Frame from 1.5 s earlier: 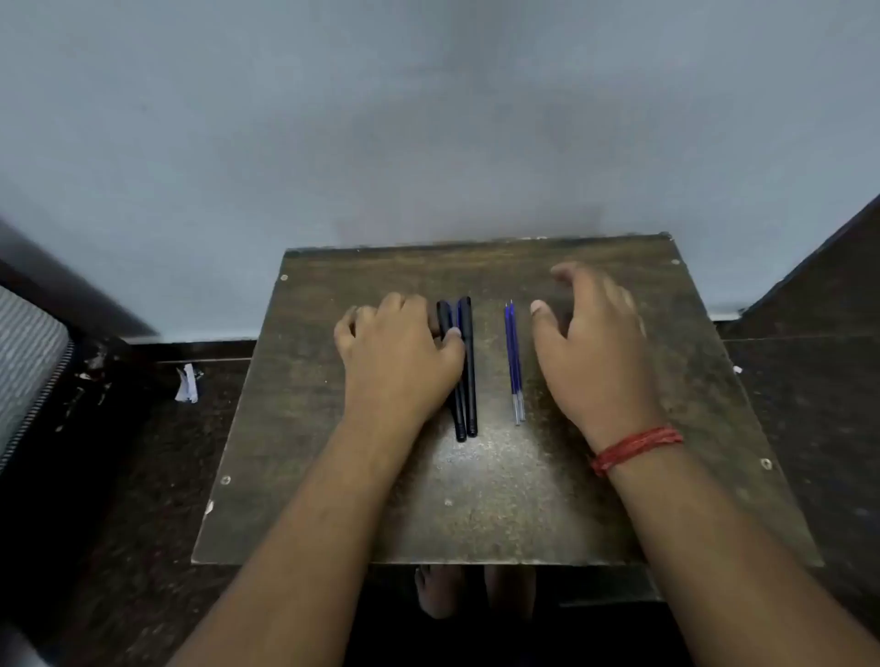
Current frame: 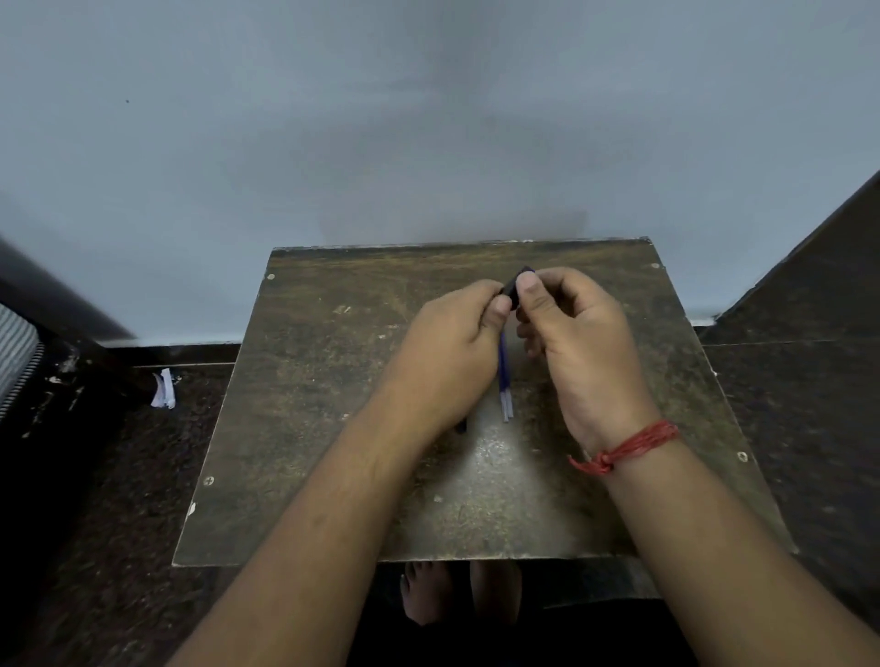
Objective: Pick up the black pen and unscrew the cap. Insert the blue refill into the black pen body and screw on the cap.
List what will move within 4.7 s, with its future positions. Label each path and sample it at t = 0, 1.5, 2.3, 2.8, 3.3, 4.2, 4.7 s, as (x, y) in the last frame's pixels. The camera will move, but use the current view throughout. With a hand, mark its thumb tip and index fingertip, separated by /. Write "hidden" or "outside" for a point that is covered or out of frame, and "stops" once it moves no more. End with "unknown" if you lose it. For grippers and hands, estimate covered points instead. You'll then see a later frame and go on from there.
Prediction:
black pen cap with blue clip: (518, 282) hidden hidden (564, 353) stops
black and blue pen grip tip: hidden (522, 270) (548, 278) stops
left hand: (504, 298)/(511, 312) (484, 302)/(489, 302) (499, 294)/(500, 329) stops
right hand: (523, 274)/(512, 287) (539, 276)/(532, 300) (535, 273)/(528, 268) (539, 276)/(560, 253) (543, 276)/(551, 261) (547, 291)/(553, 256) (547, 294)/(544, 263)

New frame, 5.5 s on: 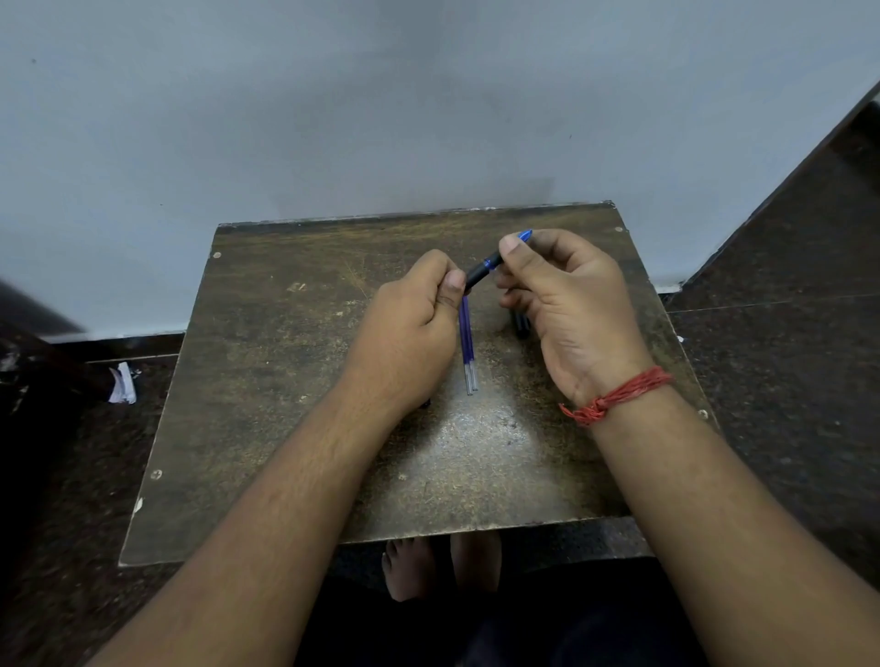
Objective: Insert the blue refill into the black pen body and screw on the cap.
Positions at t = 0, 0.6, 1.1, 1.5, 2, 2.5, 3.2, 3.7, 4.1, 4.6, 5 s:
black pen body: (473, 276) (473, 278) (467, 273) (462, 289) (469, 293) (465, 291) (443, 278) (449, 274) (395, 246) stops
black and blue pen grip tip: (510, 248) (526, 239) (616, 221) (563, 240) (577, 234) (633, 235) (534, 311) stops
blue ink refill: hidden (491, 263) (547, 264) (517, 278) (519, 279) (517, 273) (486, 254) (574, 243) (559, 300) (554, 287) (550, 275)
left hand: (458, 269)/(451, 298) (458, 271)/(449, 301) (453, 266)/(449, 294) (490, 293)/(474, 300) (483, 299)/(464, 311) (484, 295)/(463, 306) (461, 279)/(440, 298) (465, 269)/(457, 288) (392, 249)/(406, 258) stops
right hand: (502, 244)/(508, 243) (525, 241)/(519, 227) (613, 222)/(609, 206) (563, 238)/(562, 226) (575, 234)/(572, 222) (631, 232)/(629, 222) (542, 245)/(537, 255) (575, 232)/(569, 238) (554, 298)/(564, 289) (510, 273)/(517, 275) (467, 304)/(471, 306)

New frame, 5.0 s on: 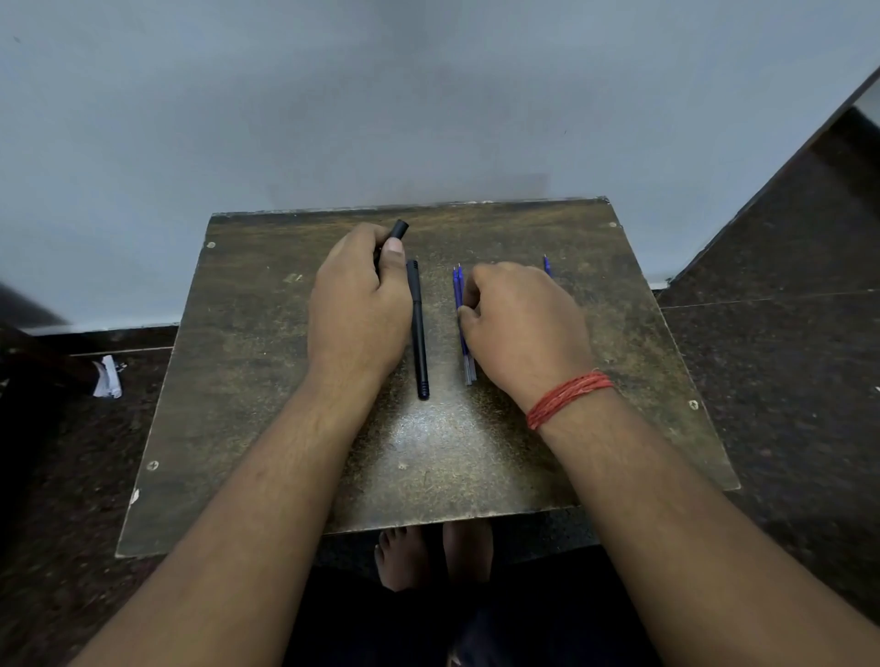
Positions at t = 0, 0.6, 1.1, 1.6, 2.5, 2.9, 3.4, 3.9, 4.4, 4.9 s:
black pen body: (393, 235) (398, 237) (403, 237) (440, 259) (449, 270) (447, 270) (435, 261) (439, 260) (452, 274) (452, 275)
black and blue pen grip tip: (535, 303) (535, 303) (535, 303) (535, 303) (535, 303) (535, 303) (529, 288) (525, 254) (573, 211) (546, 226)
blue ink refill: (465, 316) (460, 293) (480, 292) (550, 227) (508, 237) (493, 249) (477, 232) (479, 233) (499, 250) (496, 255)
left hand: (390, 237)/(401, 252) (394, 242)/(404, 250) (399, 241)/(410, 254) (441, 259)/(448, 257) (455, 268)/(462, 260) (454, 270)/(460, 262) (440, 261)/(447, 258) (440, 263)/(449, 257) (454, 274)/(463, 269) (457, 275)/(464, 270)
right hand: (466, 296)/(469, 299) (482, 301)/(480, 281) (476, 290)/(482, 301) (549, 222)/(562, 227) (486, 241)/(488, 243) (509, 226)/(508, 232) (534, 279)/(537, 276) (530, 263)/(519, 251) (571, 215)/(582, 208) (544, 227)/(549, 215)

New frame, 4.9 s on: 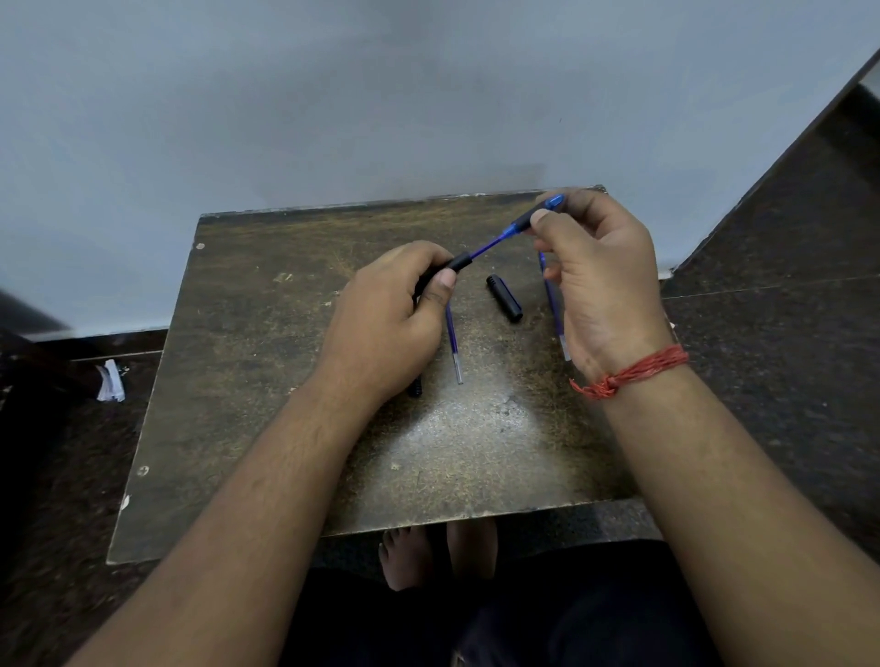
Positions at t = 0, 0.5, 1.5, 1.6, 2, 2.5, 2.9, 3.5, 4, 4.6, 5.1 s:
black pen body: (441, 270) (441, 272) (448, 270) (448, 269) (452, 268) (457, 269) (453, 264) (459, 266) stops
black and blue pen grip tip: (533, 216) (493, 242) (499, 237) (497, 234) (504, 239) (508, 239) (500, 235) (508, 238) stops
left hand: (446, 270)/(454, 265) (445, 271)/(453, 268) (452, 270)/(460, 272) (451, 266)/(461, 269) (455, 268)/(466, 269) (459, 271)/(467, 271) (454, 267)/(465, 269) (458, 269)/(467, 272) (461, 270)/(470, 273) stops
right hand: (535, 218)/(539, 205) (491, 250)/(490, 238) (496, 226)/(513, 240) (500, 228)/(509, 223) (492, 226)/(513, 240) (501, 224)/(516, 236) (496, 234)/(500, 228) (498, 223)/(518, 235) (500, 223)/(520, 237) (505, 220)/(514, 235) (509, 219)/(513, 235)

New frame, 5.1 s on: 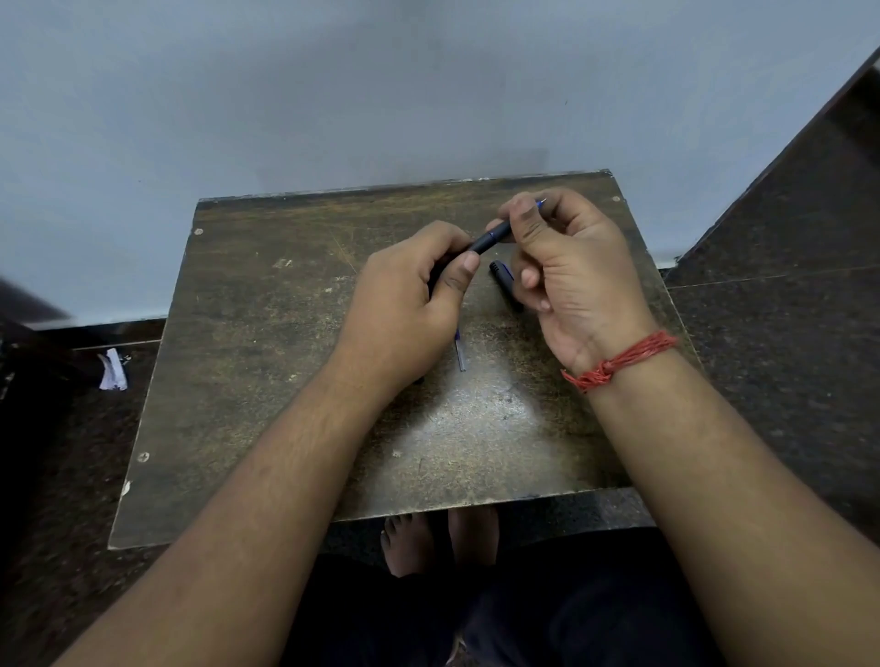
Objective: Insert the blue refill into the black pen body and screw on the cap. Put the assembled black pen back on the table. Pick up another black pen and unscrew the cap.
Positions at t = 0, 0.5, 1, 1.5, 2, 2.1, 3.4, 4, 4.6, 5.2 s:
black pen body: (469, 249) (448, 233) (416, 227) (448, 244) (463, 252) (462, 252) (518, 307) (520, 316) stops
black pen body: (417, 376) (417, 376) (417, 376) (417, 376) (417, 376) (417, 376) (417, 376) (410, 319) (408, 244) (467, 258)
black pen cap with blue clip: (505, 285) (505, 285) (494, 269) (557, 205) (522, 211) (506, 220) (508, 250) (502, 261) stops
black pen cap with blue clip: hidden hidden hidden hidden hidden hidden (405, 264) (403, 260) (413, 180) (510, 225)
black and blue pen grip tip: (517, 221) (484, 202) (450, 196) (484, 218) hidden hidden hidden hidden hidden hidden
left hand: (469, 252)/(472, 256) (442, 240)/(441, 247) (415, 233)/(415, 242) (437, 250)/(440, 257) (451, 258)/(452, 264) (450, 258)/(451, 264) (374, 235)/(372, 252) (417, 263)/(390, 290) (414, 226)/(397, 240) (461, 254)/(449, 272)
right hand: (513, 202)/(517, 218) (509, 201)/(513, 214) (499, 265)/(500, 257) (559, 199)/(573, 186) (520, 211)/(533, 192) (508, 221)/(516, 203) (500, 254)/(522, 227) (508, 222)/(534, 226) (526, 204)/(536, 212) (507, 211)/(497, 223)

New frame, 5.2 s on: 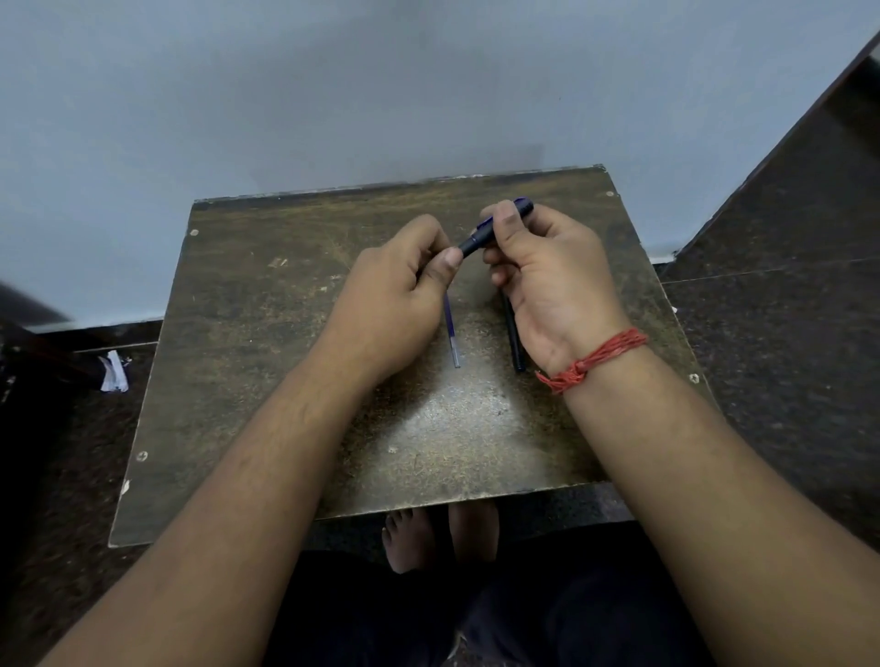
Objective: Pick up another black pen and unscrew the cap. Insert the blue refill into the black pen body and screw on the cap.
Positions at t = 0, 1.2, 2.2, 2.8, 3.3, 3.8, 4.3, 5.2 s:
black pen body: (458, 254) (403, 224) (465, 248) (458, 246) (456, 250) (454, 248) stops
black pen cap with blue clip: (502, 221) (471, 270) (476, 287) stops
left hand: (453, 251)/(442, 269) (391, 224)/(399, 247) (454, 243)/(452, 275) (445, 241)/(455, 284) (437, 247)/(449, 286) (438, 242)/(453, 282) (445, 239)/(460, 271) (444, 239)/(462, 271)
right hand: (499, 208)/(488, 219) (458, 263)/(480, 255) (479, 211)/(485, 221) (487, 195)/(490, 205) (485, 213)/(498, 213) (489, 228)/(490, 205) (493, 231)/(488, 203) (485, 220)/(500, 224)

